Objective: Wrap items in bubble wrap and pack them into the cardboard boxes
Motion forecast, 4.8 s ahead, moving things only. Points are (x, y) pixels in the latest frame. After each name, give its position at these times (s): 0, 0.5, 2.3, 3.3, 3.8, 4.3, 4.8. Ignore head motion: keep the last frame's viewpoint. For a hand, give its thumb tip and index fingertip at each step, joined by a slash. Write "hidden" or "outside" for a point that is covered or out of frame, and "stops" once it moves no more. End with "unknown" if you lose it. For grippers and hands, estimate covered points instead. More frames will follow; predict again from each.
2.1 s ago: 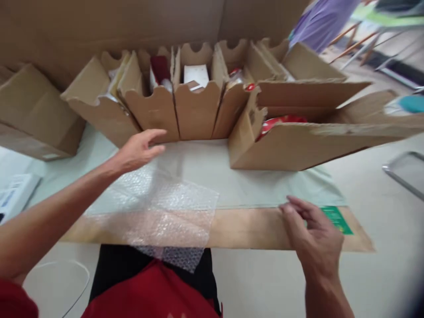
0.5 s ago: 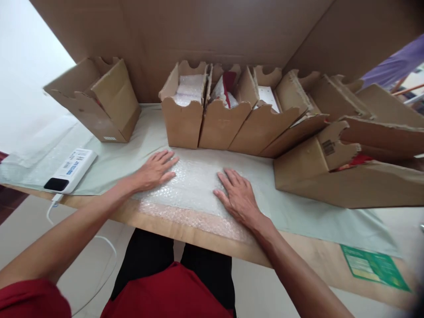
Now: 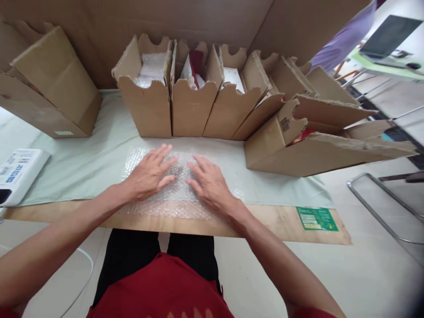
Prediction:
clear bubble wrap sheet: (182, 184) (183, 184) (193, 187) (189, 185) (196, 201) (203, 202) (196, 201)
left hand: (172, 176)/(176, 158) (137, 210)/(146, 188) (142, 171)/(144, 168) (143, 197)/(152, 193) (144, 185)/(151, 187) (186, 155)/(193, 157) (172, 212)/(188, 192)
right hand: (190, 179)/(187, 164) (240, 224)/(233, 210) (242, 191)/(242, 182) (236, 183)/(232, 175) (246, 209)/(248, 211) (212, 267)/(221, 241) (233, 262)/(209, 226)

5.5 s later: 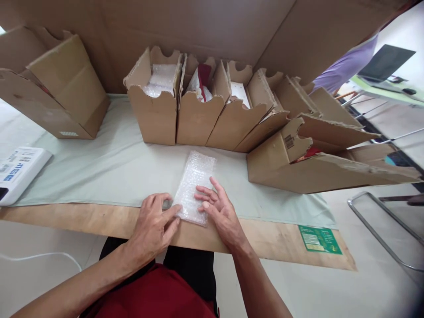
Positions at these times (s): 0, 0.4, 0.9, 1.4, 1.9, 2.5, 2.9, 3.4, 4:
clear bubble wrap sheet: (196, 185) (197, 184) (197, 189) (200, 199) (203, 198) (224, 234) outside (347, 156) (337, 164)
left hand: (174, 215)/(181, 207) (172, 216)/(184, 214) (181, 195)/(186, 186) (184, 200)/(188, 192) (188, 201)/(178, 178) (216, 235)/(220, 191) (210, 218)/(216, 205) (207, 217)/(219, 213) (208, 215)/(220, 208)
right hand: (205, 202)/(209, 177) (201, 220)/(191, 214) (200, 215)/(197, 204) (207, 213)/(204, 200) (210, 206)/(205, 198) (226, 238)/(218, 230) outside (356, 154)/(358, 157) outside

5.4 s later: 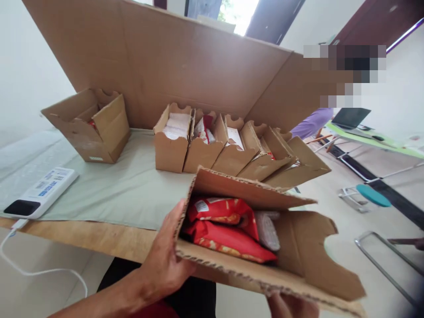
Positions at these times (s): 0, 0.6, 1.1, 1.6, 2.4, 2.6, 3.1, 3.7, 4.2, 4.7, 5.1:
clear bubble wrap sheet: (267, 230) (267, 230) (223, 191) (225, 194) (239, 171) (240, 173) (228, 193) (224, 195) stops
cardboard box with red snack bags: (255, 238) (202, 194) (202, 189) (205, 189) (207, 193) (207, 192) (207, 193) (206, 192) (208, 192) (198, 212) (120, 187)
left hand: (193, 239)/(192, 214) (168, 215)/(164, 199) (163, 216)/(162, 201) (163, 216)/(162, 201) (163, 217)/(162, 197) (162, 217)/(161, 196) (163, 216)/(162, 196) (164, 217)/(163, 202) (168, 213)/(164, 193) (157, 246)/(155, 230) (93, 204)/(86, 185)
right hand: (253, 261)/(251, 257) (242, 228)/(240, 213) (225, 191)/(217, 180) (223, 194)/(218, 187) (262, 169)/(253, 160) (260, 170)/(250, 165) (235, 184)/(227, 189) (229, 190)/(220, 191) (253, 219)/(252, 208) (211, 227)/(215, 240) (155, 238)/(168, 205)

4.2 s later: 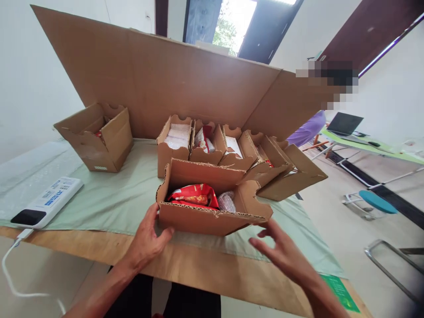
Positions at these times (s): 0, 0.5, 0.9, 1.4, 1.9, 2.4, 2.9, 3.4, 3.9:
cardboard box with red snack bags: (209, 201) (198, 221) (121, 196) (135, 181) (128, 156) (140, 142) stops
cardboard box with white label: (98, 138) (98, 138) (98, 138) (98, 138) (98, 138) (98, 138) (98, 138) (101, 137) (112, 153)
left hand: (170, 223)/(165, 203) (159, 258)/(156, 242) (97, 214)/(90, 196) (116, 217)/(111, 197) (127, 186)/(123, 180) (133, 168)/(133, 154) (127, 178)/(119, 169) (87, 174)/(86, 171) (61, 179)/(85, 173)
right hand: (253, 228)/(252, 217) (213, 237)/(217, 250) (157, 249)/(170, 215) (173, 232)/(173, 210) (151, 216)/(150, 190) (153, 214)/(147, 199) (152, 208)/(145, 199) (95, 143)/(92, 137) (84, 126)/(80, 131)

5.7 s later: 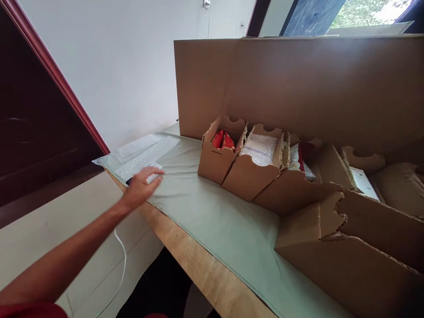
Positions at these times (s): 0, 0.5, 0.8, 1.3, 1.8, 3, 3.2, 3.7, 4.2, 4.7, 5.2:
cardboard box with white label: (358, 252) (358, 252) (358, 252) (358, 252) (358, 252) (358, 252) (368, 266) outside outside stops
clear bubble wrap sheet: (144, 157) (146, 155) (144, 150) (217, 232) (246, 267) outside (231, 303) (233, 292) (248, 249) (238, 252) (232, 259)
left hand: (161, 177)/(165, 174) (138, 160)/(134, 160) (140, 142)/(139, 143) (222, 253)/(223, 256) outside (240, 317)/(232, 301) (226, 247)/(235, 241) (228, 232)/(224, 232) (236, 229)/(244, 215) (230, 272)/(241, 247) (252, 270)/(260, 246)

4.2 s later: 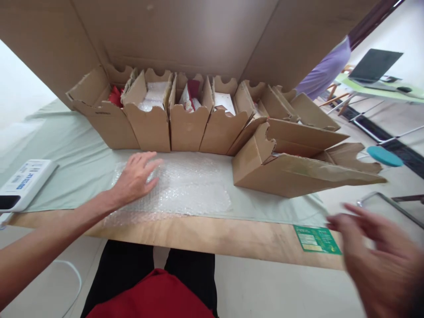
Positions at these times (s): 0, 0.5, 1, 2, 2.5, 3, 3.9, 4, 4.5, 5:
clear bubble wrap sheet: (174, 185) (169, 193) (164, 200) (165, 196) (170, 193) (171, 192) (173, 203) (170, 208) (178, 228) (180, 194)
left hand: (156, 177)/(161, 163) (162, 210)/(168, 188) (177, 197)/(180, 179) (144, 237)/(153, 209) (117, 198)/(118, 199) (123, 183)/(122, 188) (118, 181)/(117, 182) (123, 171)/(124, 171) (185, 173)/(190, 168) (162, 215)/(174, 194)

